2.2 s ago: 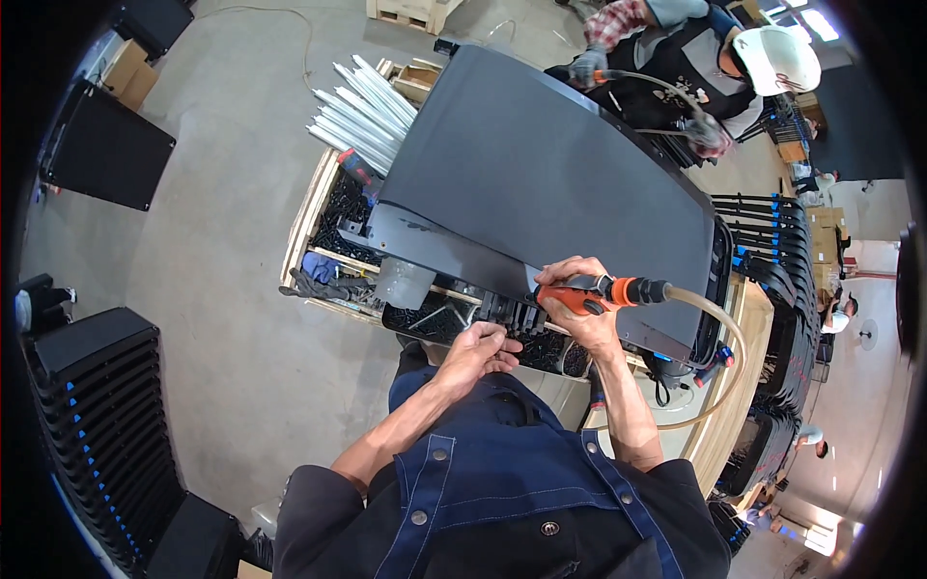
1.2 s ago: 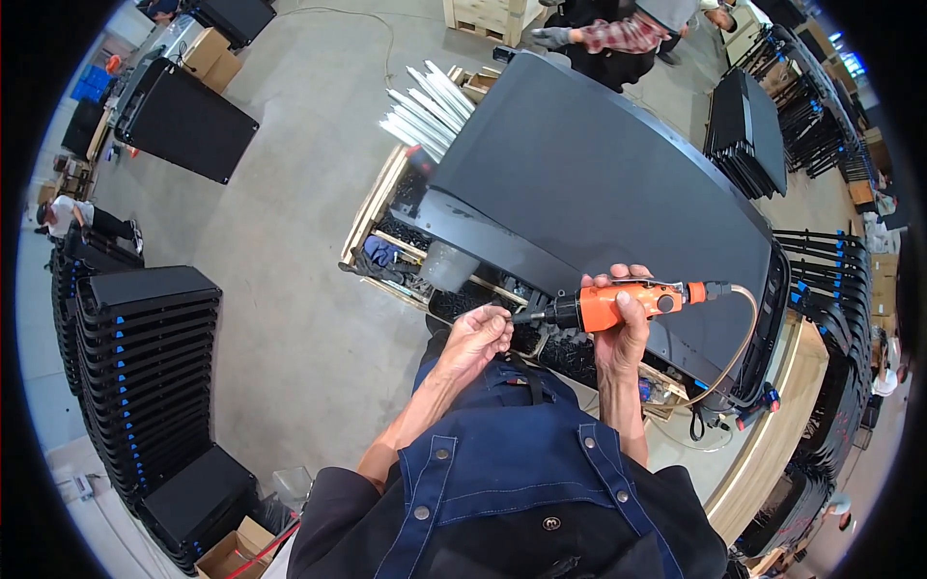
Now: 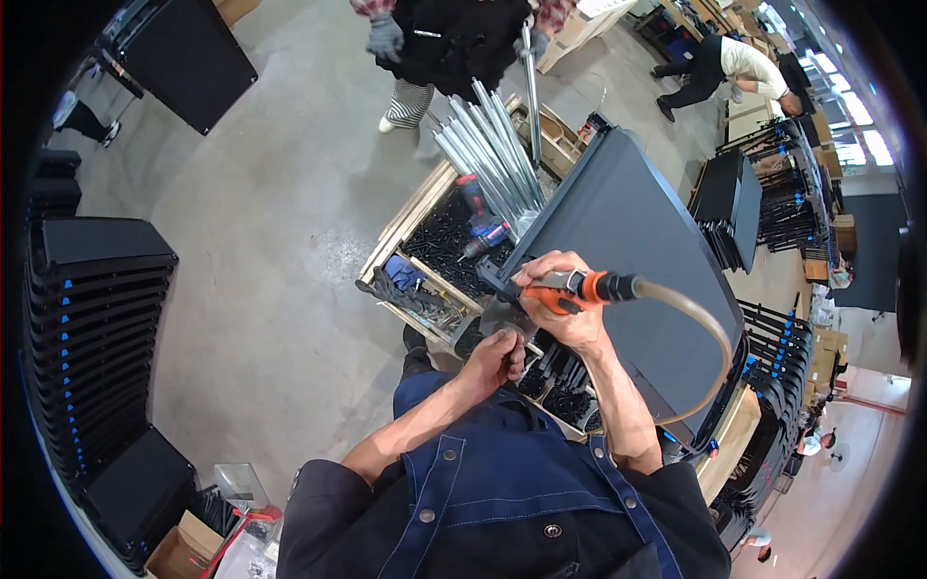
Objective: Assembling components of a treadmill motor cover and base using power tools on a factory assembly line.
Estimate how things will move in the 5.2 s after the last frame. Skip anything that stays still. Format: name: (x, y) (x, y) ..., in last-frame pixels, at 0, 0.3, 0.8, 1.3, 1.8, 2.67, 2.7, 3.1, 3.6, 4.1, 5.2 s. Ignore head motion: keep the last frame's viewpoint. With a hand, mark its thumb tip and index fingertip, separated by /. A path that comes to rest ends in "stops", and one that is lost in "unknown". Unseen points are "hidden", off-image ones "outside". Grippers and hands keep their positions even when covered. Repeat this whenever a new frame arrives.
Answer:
orange pneumatic screwdriver: (571, 291) (563, 287) (643, 443) (640, 482) (627, 443) hidden hidden hidden hidden hidden hidden
steel roller with black pulley: hidden hidden hidden hidden hidden hidden hidden (613, 471) (663, 490) (696, 477) (697, 473)
left hand: (512, 330)/(519, 342) (509, 337)/(515, 346) (547, 397)/(542, 399) (543, 391)/(538, 395) (548, 419)/(539, 419) (684, 498)/(688, 495) (683, 497)/(687, 494) (678, 497)/(679, 495) (689, 495)/(694, 490) (712, 503)/(722, 505) (722, 459)/(716, 452)
right hand: (525, 297)/(535, 271) (526, 297)/(537, 260) (636, 434)/(649, 430) (639, 473)/(645, 477) (625, 443)/(632, 442) (661, 494)/(656, 491) (654, 490)/(649, 487) (602, 457)/(596, 461) (672, 494)/(669, 489) (720, 520)/(703, 510) (721, 399)/(714, 394)

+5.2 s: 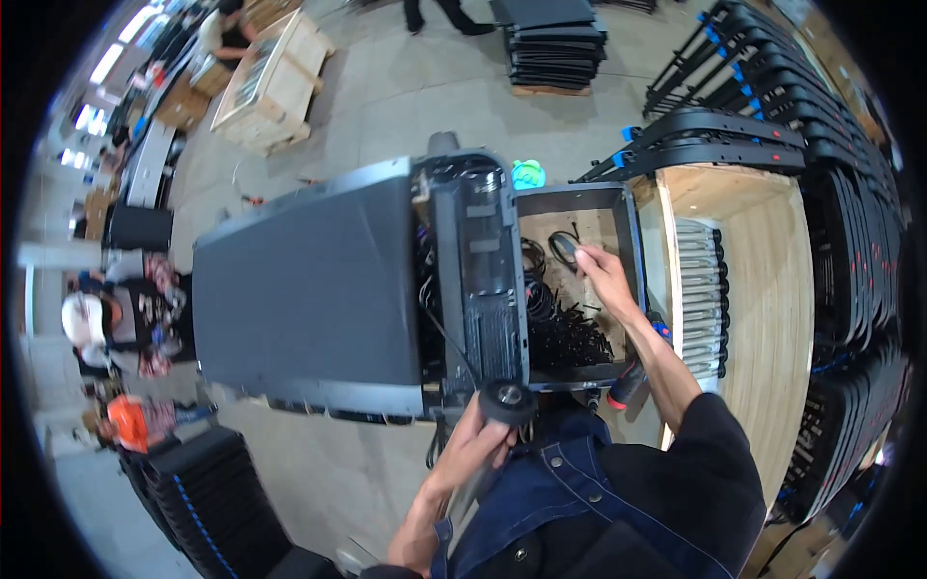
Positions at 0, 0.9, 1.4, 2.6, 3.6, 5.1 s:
steel roller with black pulley: (485, 456) (497, 432) (371, 216) (355, 180) (427, 276) (459, 282)
black rubber drive belt loop: (566, 252) (492, 438) (497, 184) (362, 150) (404, 155) hidden
left hand: (507, 420)/(513, 402) (474, 452)/(468, 412) (424, 224)/(419, 215) (389, 231)/(360, 207) (439, 416)/(436, 416) (455, 400)/(443, 406)
right hand: (578, 259)/(572, 257) (503, 458)/(507, 425) (475, 177)/(499, 171) (342, 159)/(376, 161) (409, 148)/(440, 156) (568, 353)/(578, 347)

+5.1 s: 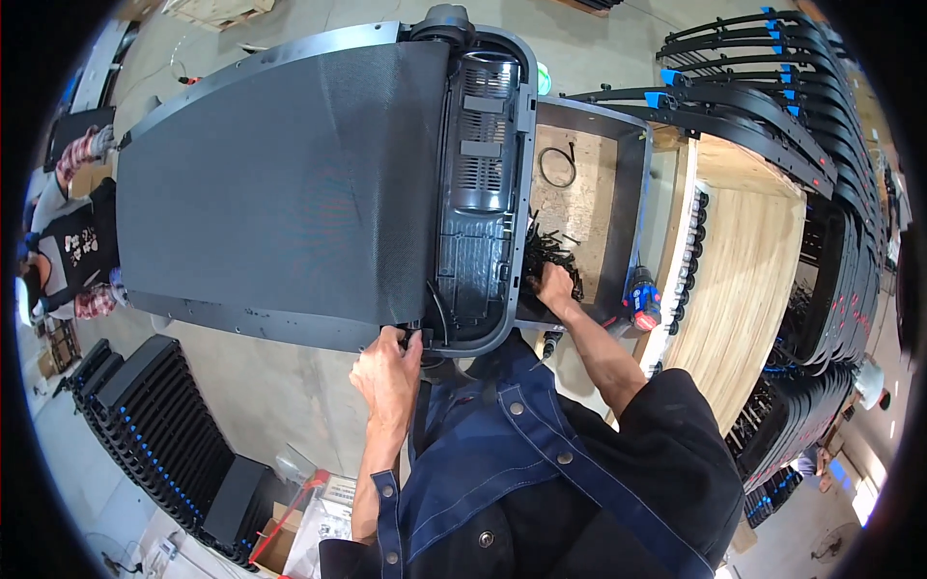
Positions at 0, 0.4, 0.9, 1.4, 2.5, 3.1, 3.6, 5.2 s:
blue and red cordless drill with long bit: (640, 301) (640, 301) (640, 301) (640, 301) (643, 308) (571, 411) (577, 395) (581, 359)
long black bolt: hidden (563, 271) (452, 352) (434, 346) hidden hidden hidden (435, 343)
left hand: (415, 334)/(399, 339) (419, 339)/(403, 331) (411, 328)/(426, 321) (395, 308)/(418, 305) (411, 320)/(414, 308) (406, 324)/(409, 314) (403, 325)/(405, 313) (312, 289)/(298, 263)
right hand: (534, 277)/(546, 272) (552, 271)/(554, 269) (468, 342)/(472, 334) (445, 335)/(447, 331) (620, 304)/(637, 306) (536, 411)/(552, 384) (539, 404)/(549, 373) (550, 371)/(549, 341)

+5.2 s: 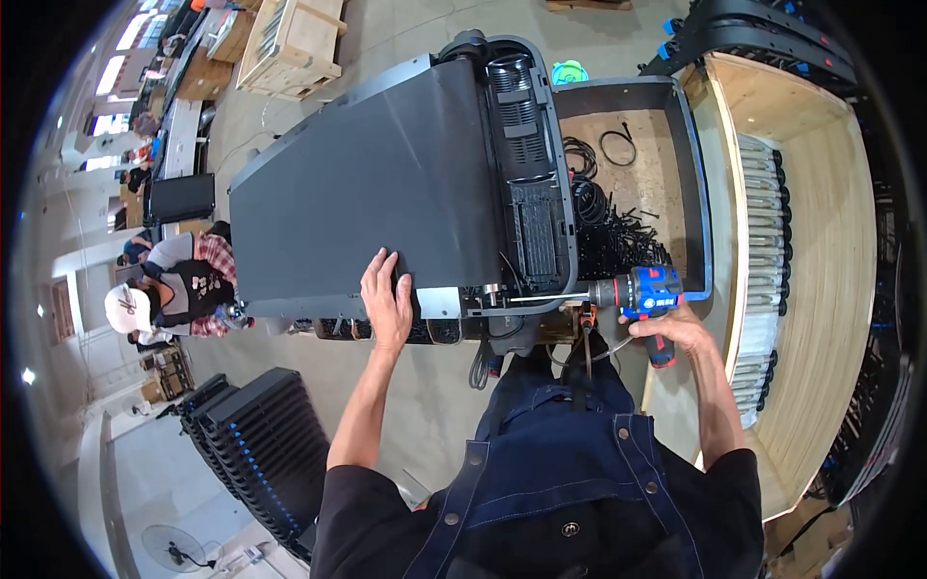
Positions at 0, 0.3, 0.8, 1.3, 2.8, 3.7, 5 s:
blue and red cordless drill with long bit: (647, 298) (658, 296) (722, 260) (720, 251) stops
left hand: (405, 275)/(393, 254) (411, 271)/(400, 251) (403, 277)/(393, 257) (418, 275)/(405, 255) (321, 281)/(317, 272) (319, 278)/(316, 271) (287, 276)/(281, 270)
right hand: (632, 332)/(630, 304) (645, 331)/(642, 298) (699, 264)/(715, 255) (684, 309)/(710, 296) (387, 282)/(389, 271) (471, 257)/(468, 249) (476, 254)/(462, 249)

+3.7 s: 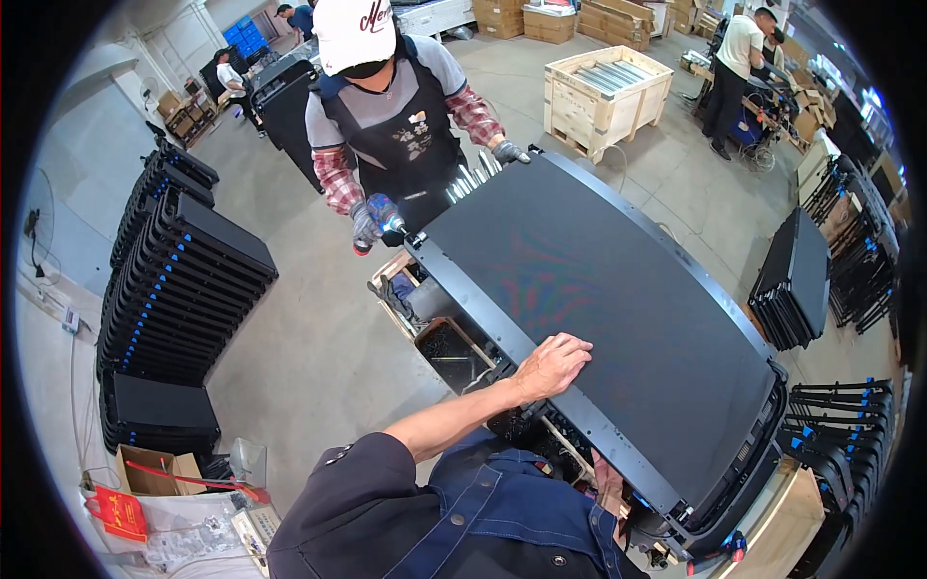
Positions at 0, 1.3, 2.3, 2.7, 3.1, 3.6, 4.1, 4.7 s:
left hand: (582, 366)/(588, 359) (536, 308)/(535, 293) (537, 307)/(535, 294) (536, 308)/(534, 293) (532, 309)/(531, 295) (533, 308)/(532, 293) (511, 371)/(539, 332) (510, 340)/(541, 334)

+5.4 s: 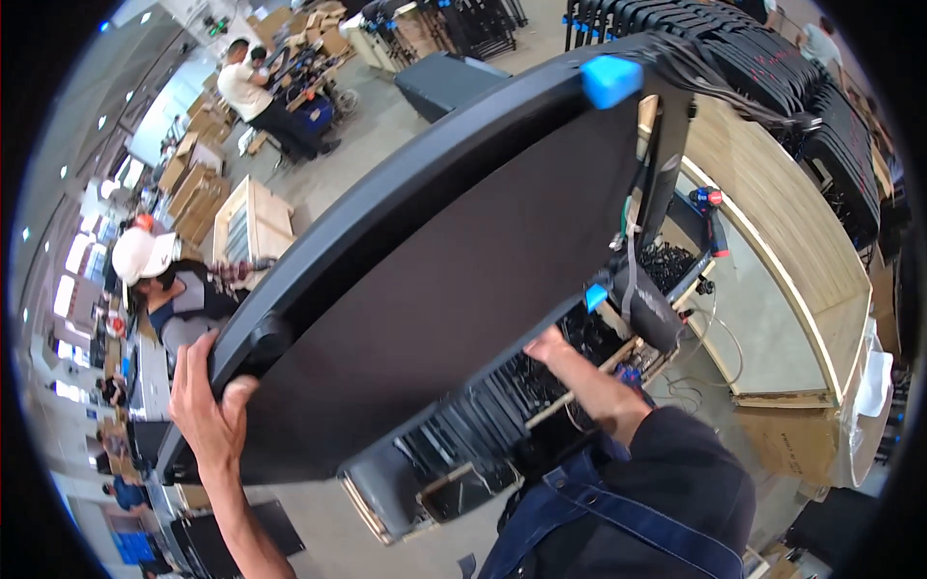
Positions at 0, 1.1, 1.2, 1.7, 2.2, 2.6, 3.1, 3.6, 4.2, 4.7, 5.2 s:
blue and red cordless drill with short bit: (632, 381) (632, 381) (632, 381) (622, 385) (626, 382) (654, 399) (659, 378) (653, 372) (650, 361) (639, 332) (658, 323)
black treadmill base: (463, 275) (482, 319) stops
black metal L-bracket: hidden (578, 426) (561, 408) (516, 336) (516, 336) (516, 336) (516, 336) (516, 336) (516, 336) (516, 336) (521, 329)
black metal L-bracket: hidden (577, 424) (561, 408) (532, 247) stops
small black screw: hidden hidden hidden hidden hidden hidden (586, 424) (589, 412) (598, 403) (583, 363) (599, 330)
left hand: (252, 378)/(206, 341) (404, 387)/(390, 373) (408, 407)/(391, 392) (425, 458)/(407, 448) (590, 418)/(583, 413) (591, 422)/(584, 419) (579, 419)/(580, 417) (583, 416)/(586, 412) (593, 407)/(593, 400) (579, 365)/(578, 355) (516, 333)/(516, 325)
right hand: (528, 313)/(516, 310) (578, 428)/(577, 430) (562, 413)/(560, 414) (614, 403)/(611, 377) (624, 401)/(636, 365) (670, 398)/(648, 378) (662, 396)/(653, 389) (660, 397)/(643, 386) (664, 385)/(642, 372) (655, 363)/(632, 354) (670, 349)/(652, 337)

